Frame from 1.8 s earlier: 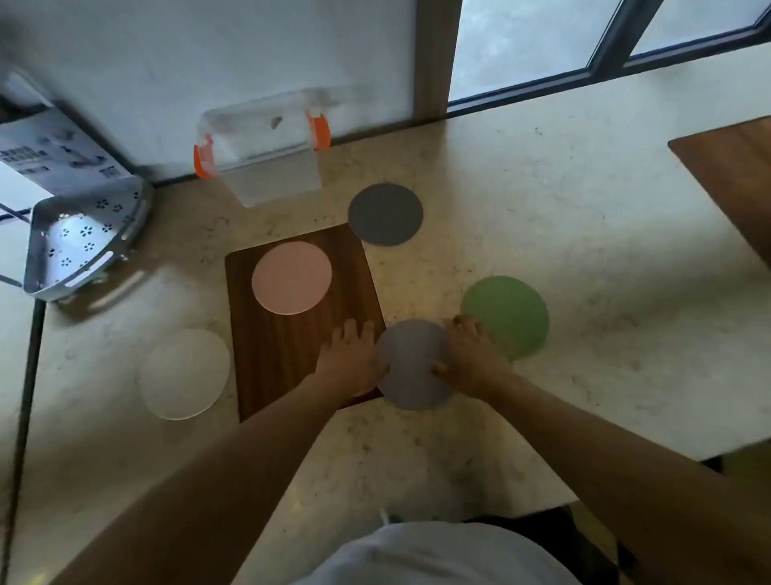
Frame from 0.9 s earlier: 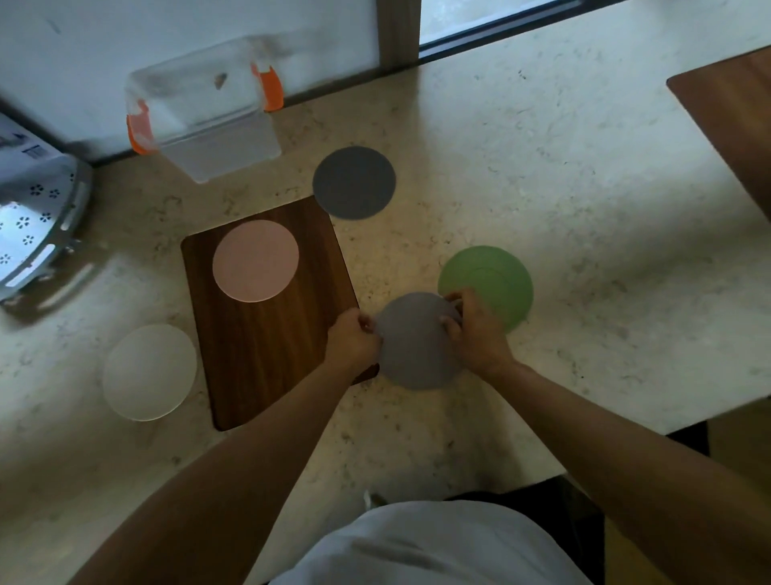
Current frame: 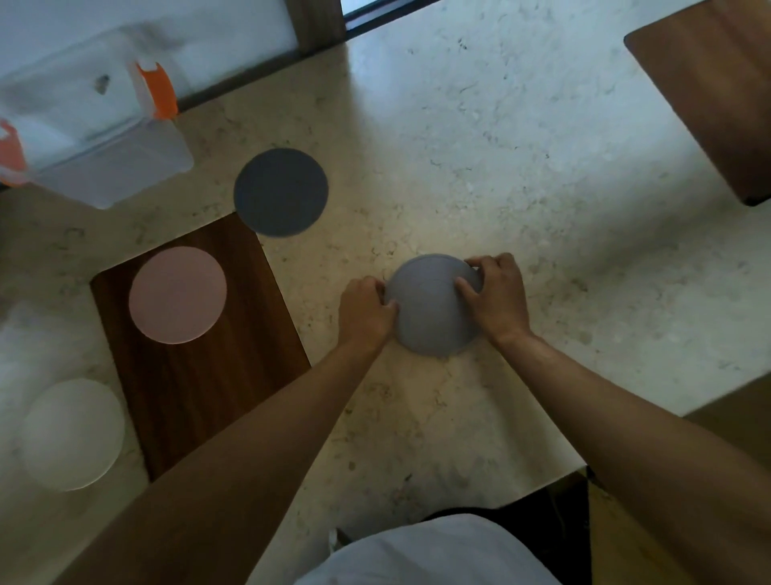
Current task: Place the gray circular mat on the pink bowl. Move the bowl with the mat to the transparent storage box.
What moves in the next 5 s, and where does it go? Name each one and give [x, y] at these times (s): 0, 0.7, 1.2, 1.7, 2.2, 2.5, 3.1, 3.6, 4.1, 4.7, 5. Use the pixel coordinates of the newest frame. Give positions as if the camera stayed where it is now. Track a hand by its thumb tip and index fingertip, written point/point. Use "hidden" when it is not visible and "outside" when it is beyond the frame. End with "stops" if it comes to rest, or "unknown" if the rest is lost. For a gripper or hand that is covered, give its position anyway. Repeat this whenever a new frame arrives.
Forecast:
light gray round mat: [434, 304] [428, 313] [298, 315] [180, 299] [176, 296] [177, 297] [178, 297] [124, 352] [63, 439] [65, 439] [72, 434]
left hand: [394, 301]/[386, 293] [383, 313]/[376, 295] [250, 326]/[247, 322] [128, 312]/[129, 305] [116, 315]/[130, 311] [121, 309]/[130, 307] [131, 309]/[127, 304] [66, 369]/[69, 364] [2, 474]/[5, 458] [11, 478]/[13, 465] [19, 465]/[25, 454]
right hand: [457, 279]/[470, 265] [450, 281]/[461, 267] [308, 269]/[309, 261] [184, 258]/[193, 248] [183, 265]/[196, 246] [182, 264]/[198, 249] [188, 262]/[195, 251] [126, 305]/[133, 290] [62, 398]/[71, 377] [73, 397]/[79, 374] [68, 405]/[82, 374]

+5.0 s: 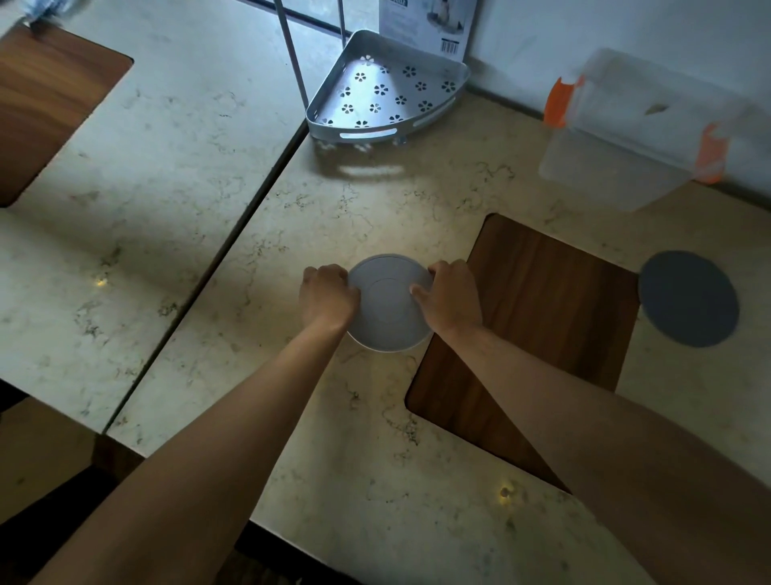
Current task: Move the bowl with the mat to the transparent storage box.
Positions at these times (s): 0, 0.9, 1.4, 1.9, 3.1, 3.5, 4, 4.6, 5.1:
light gray round mat: [389, 302] [427, 317] [576, 315] [726, 295] [729, 296] [729, 302] [738, 310] [744, 289] outside
left hand: [350, 287]/[348, 280] [393, 301]/[386, 307] [525, 285]/[513, 281] [657, 270]/[652, 268] [671, 271]/[654, 269] [672, 285]/[657, 275] [665, 284]/[661, 276] [648, 246]/[640, 234] [652, 129]/[661, 119]
right hand: [412, 283]/[432, 269] [453, 296]/[467, 280] [598, 294]/[608, 287] [739, 286]/[743, 282] [737, 288]/[738, 293] [724, 292]/[747, 297] [752, 304]/[738, 297] [748, 269]/[732, 267] outside

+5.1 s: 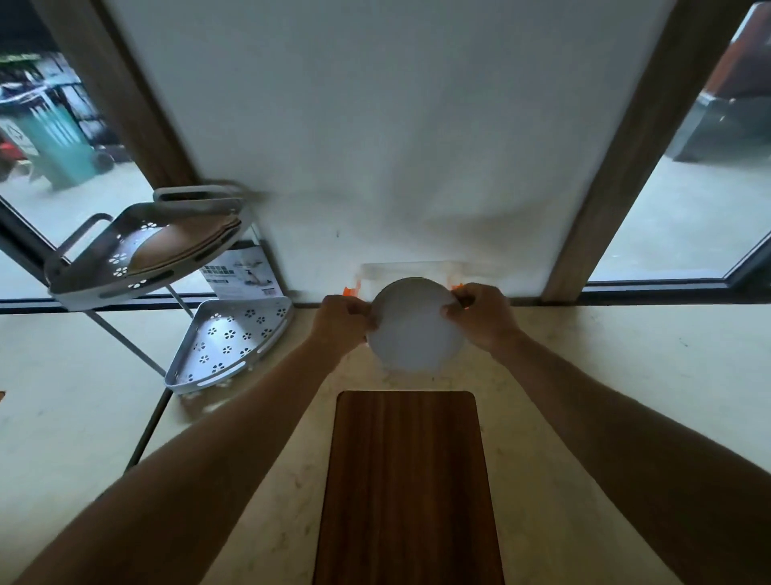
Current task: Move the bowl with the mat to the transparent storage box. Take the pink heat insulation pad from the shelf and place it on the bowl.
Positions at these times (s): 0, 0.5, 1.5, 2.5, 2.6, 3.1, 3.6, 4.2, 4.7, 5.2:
light gray round mat: [414, 326] [405, 269] [404, 276] [393, 282] stops
stack of pink heat insulation pads: [183, 240] [183, 240] [183, 240] [183, 240] [183, 240] [183, 240] [183, 240] [188, 238] [179, 236] [182, 217]
left hand: [372, 325]/[375, 316] [368, 271]/[375, 266] [368, 276]/[372, 273] [372, 269]/[365, 257] [368, 267]/[360, 254] [303, 255]/[295, 235] [152, 272]/[143, 249] [181, 271]/[173, 246] [179, 263]/[171, 247] [131, 209]/[148, 206]
right hand: [445, 303]/[446, 296] [433, 260]/[434, 254] [426, 271]/[427, 269] [414, 271]/[427, 255] [411, 270]/[424, 251] [349, 261]/[369, 227] [227, 265]/[256, 230] [193, 221]/[214, 258] [192, 225]/[194, 242] [162, 181]/[184, 202]

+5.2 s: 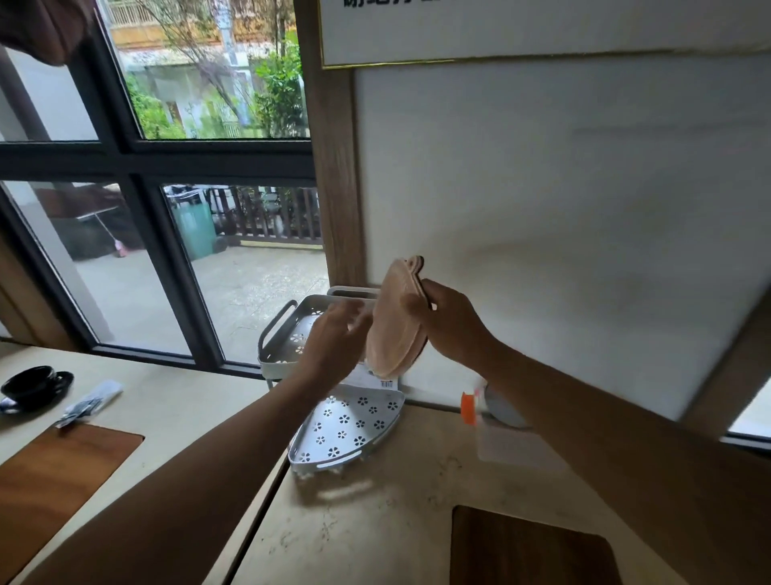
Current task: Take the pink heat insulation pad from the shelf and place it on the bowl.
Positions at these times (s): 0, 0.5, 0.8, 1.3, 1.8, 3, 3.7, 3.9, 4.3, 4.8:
stack of pink heat insulation pads: [396, 320] [501, 391] [525, 400] [532, 381] [528, 390] [524, 396] stops
left hand: [373, 311]/[370, 308] [456, 369]/[462, 368] [491, 364]/[492, 370] [509, 356]/[510, 361] [506, 368]/[511, 363] [510, 372]/[508, 363] [504, 379]/[500, 369] [504, 385]/[501, 372] stops
right hand: [407, 295]/[415, 312] [513, 353]/[520, 365] [539, 357]/[544, 367] [553, 350]/[551, 355] [546, 370]/[545, 372] [544, 380]/[548, 375] [548, 390]/[549, 376] [546, 393]/[548, 377] [544, 388]/[551, 384] [542, 391]/[549, 389]

